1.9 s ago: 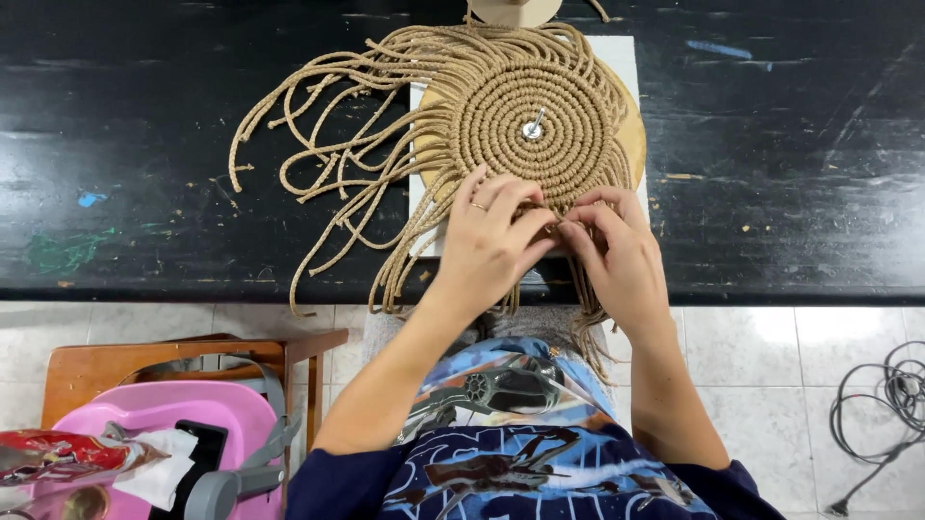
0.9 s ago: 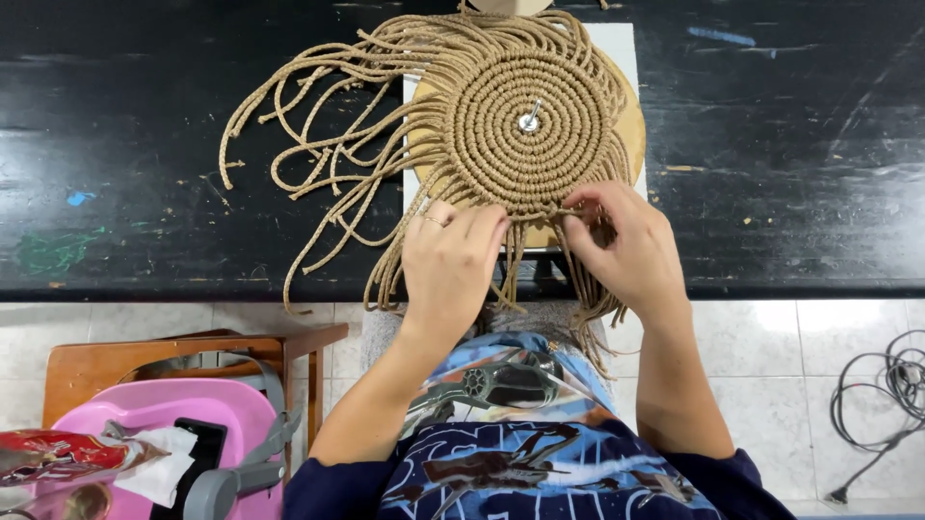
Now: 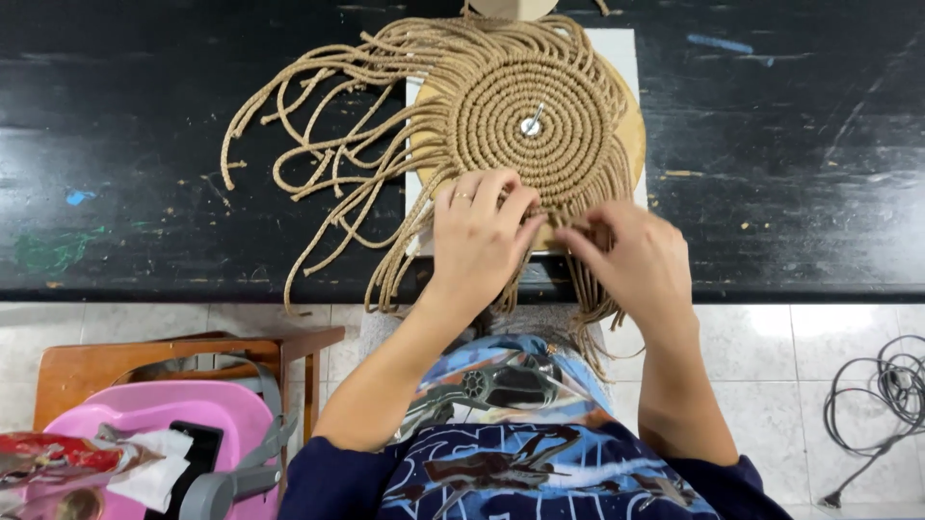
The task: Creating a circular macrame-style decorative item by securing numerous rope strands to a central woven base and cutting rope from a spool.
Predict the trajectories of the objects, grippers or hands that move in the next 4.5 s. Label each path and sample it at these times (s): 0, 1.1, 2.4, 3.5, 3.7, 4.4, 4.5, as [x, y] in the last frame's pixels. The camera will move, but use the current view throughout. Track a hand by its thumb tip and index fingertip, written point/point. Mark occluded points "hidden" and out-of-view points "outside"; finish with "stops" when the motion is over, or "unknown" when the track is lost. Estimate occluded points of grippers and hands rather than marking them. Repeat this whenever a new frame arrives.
left hand: [549, 215]/[528, 199] [557, 215]/[564, 223] [546, 381]/[519, 373] [536, 226]/[524, 228] [539, 281]/[516, 282] [569, 205]/[565, 194] [566, 205]/[561, 192]
right hand: [556, 231]/[585, 225] [568, 239]/[570, 225] [574, 218]/[577, 227] [558, 205]/[561, 198] [557, 201]/[564, 200] [577, 207]/[579, 195] [574, 211]/[576, 197]

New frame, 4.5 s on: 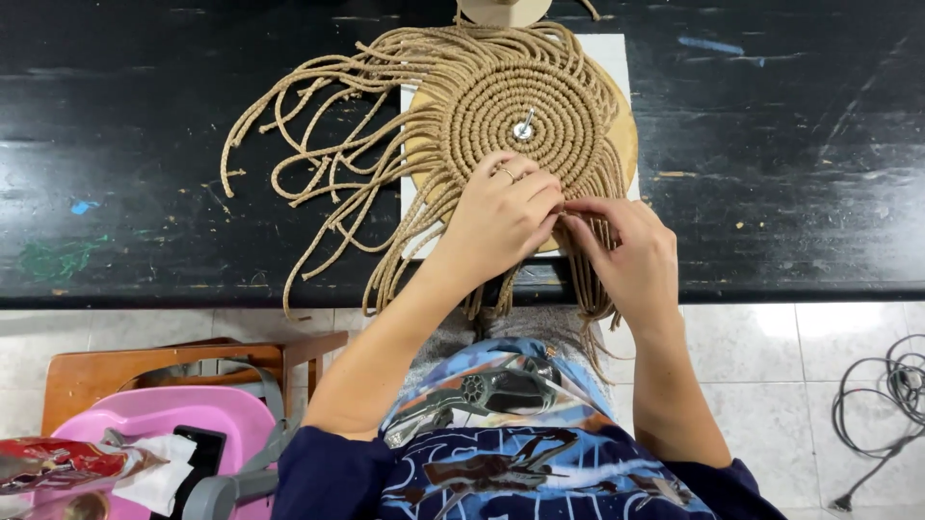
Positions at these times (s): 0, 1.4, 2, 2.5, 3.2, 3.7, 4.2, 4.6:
left hand: [559, 212]/[554, 200] [527, 220]/[520, 217] [528, 259]/[519, 257] [550, 260]/[524, 237] [537, 267]/[552, 239] [558, 211]/[568, 220] [559, 209]/[558, 197] [573, 250]/[554, 239]
right hand: [567, 218]/[569, 205] [569, 223]/[569, 202] [553, 205]/[562, 199] [546, 226]/[543, 200] [570, 254]/[581, 255] [574, 233]/[574, 224] [569, 225]/[577, 213] [573, 229]/[580, 227]

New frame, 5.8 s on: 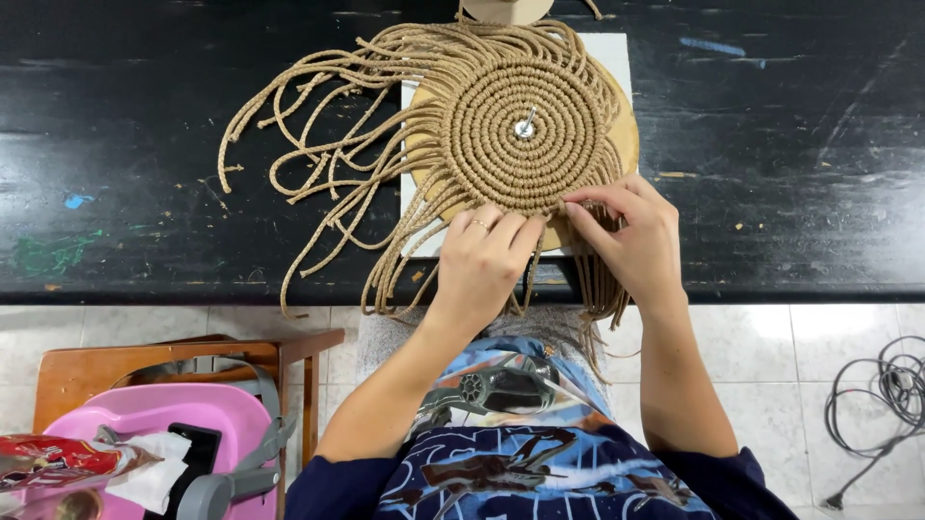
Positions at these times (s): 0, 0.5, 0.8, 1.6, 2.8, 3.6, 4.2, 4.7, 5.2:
left hand: [537, 223]/[538, 222] [528, 284]/[519, 282] [581, 193]/[586, 176] [565, 218]/[557, 209] [550, 233]/[538, 234] [558, 262]/[544, 252] [566, 220]/[551, 190] [601, 285]/[615, 305] [585, 199]/[578, 189]
right hand: [566, 205]/[570, 197] [560, 202]/[567, 200] [574, 218]/[579, 195] [574, 216]/[578, 217] [569, 205]/[574, 196] [559, 212]/[558, 202] [581, 248]/[595, 243] [584, 224]/[572, 216] [608, 194]/[604, 186]

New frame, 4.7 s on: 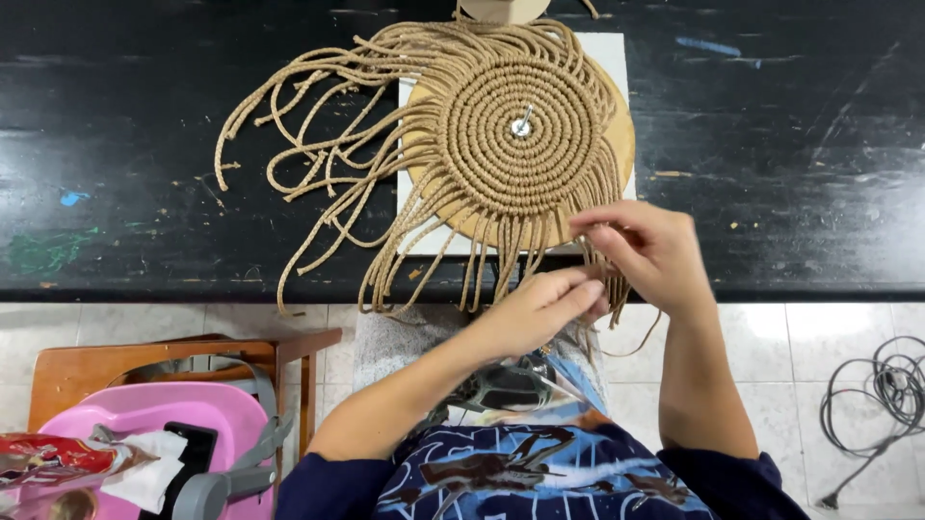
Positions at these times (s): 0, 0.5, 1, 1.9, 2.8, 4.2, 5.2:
left hand: [598, 283]/[613, 303] [583, 198]/[576, 188] [573, 220]/[560, 209] [569, 220]/[573, 197] [555, 267]/[548, 277] [569, 208]/[561, 206] [554, 211]/[552, 200]
right hand: [582, 223]/[570, 215] [605, 193]/[601, 185] [583, 222]/[588, 215] [585, 211]/[581, 209] [567, 201]/[573, 196] [586, 205]/[584, 210] [586, 209]/[585, 184]

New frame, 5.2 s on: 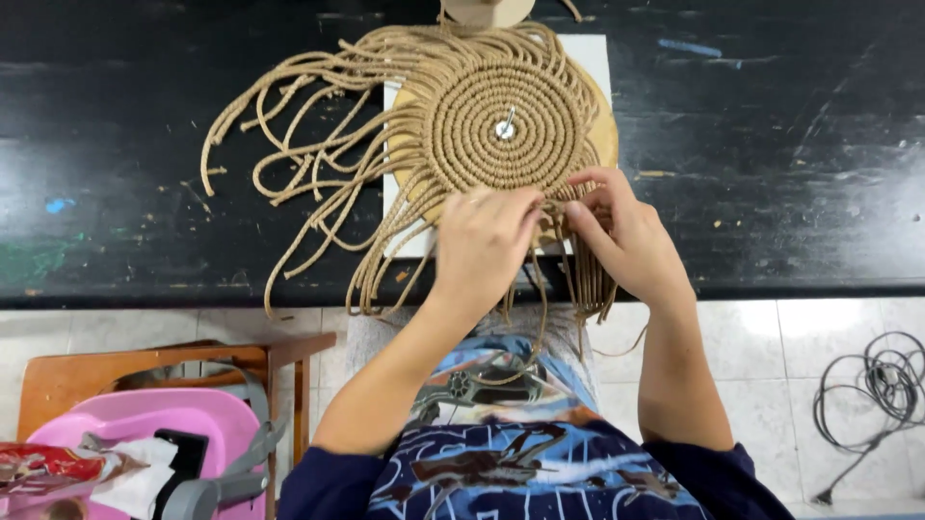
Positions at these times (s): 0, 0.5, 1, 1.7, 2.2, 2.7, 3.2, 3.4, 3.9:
left hand: [541, 211]/[539, 200] [548, 240]/[540, 240] [575, 278]/[555, 203] [505, 331]/[451, 257] [501, 325]/[450, 247] [511, 284]/[489, 198] [462, 298]/[437, 283] [378, 297]/[339, 298] [447, 216]/[389, 133]
right hand: [572, 209]/[571, 184] [558, 201]/[563, 190] [558, 200]/[564, 179] [550, 207]/[546, 141] [494, 214]/[527, 161] [510, 226]/[523, 175] stops

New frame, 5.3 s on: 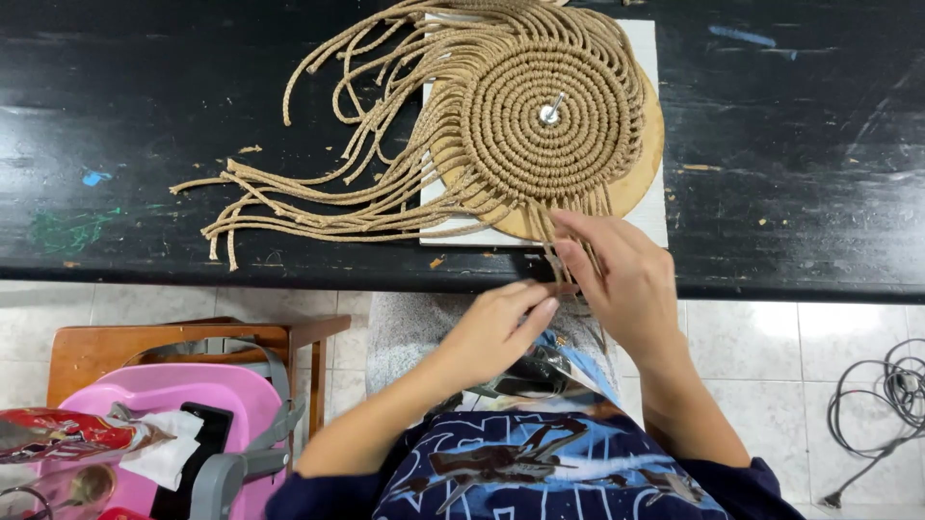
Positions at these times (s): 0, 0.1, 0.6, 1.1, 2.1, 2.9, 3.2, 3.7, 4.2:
left hand: [555, 304]/[567, 300] [556, 296]/[561, 297] [560, 228]/[549, 210] [548, 256]/[530, 242] [517, 227]/[510, 200] [448, 282]/[443, 277] [551, 187]/[565, 177] [547, 221]/[539, 207] [511, 291]/[503, 289]
right hand: [554, 240]/[551, 222] [558, 255]/[533, 232] [578, 212]/[576, 189] [551, 237]/[553, 236] [557, 237]/[564, 204] [534, 201]/[543, 202] [552, 219]/[569, 188] [556, 217]/[560, 214] [542, 229]/[546, 229]

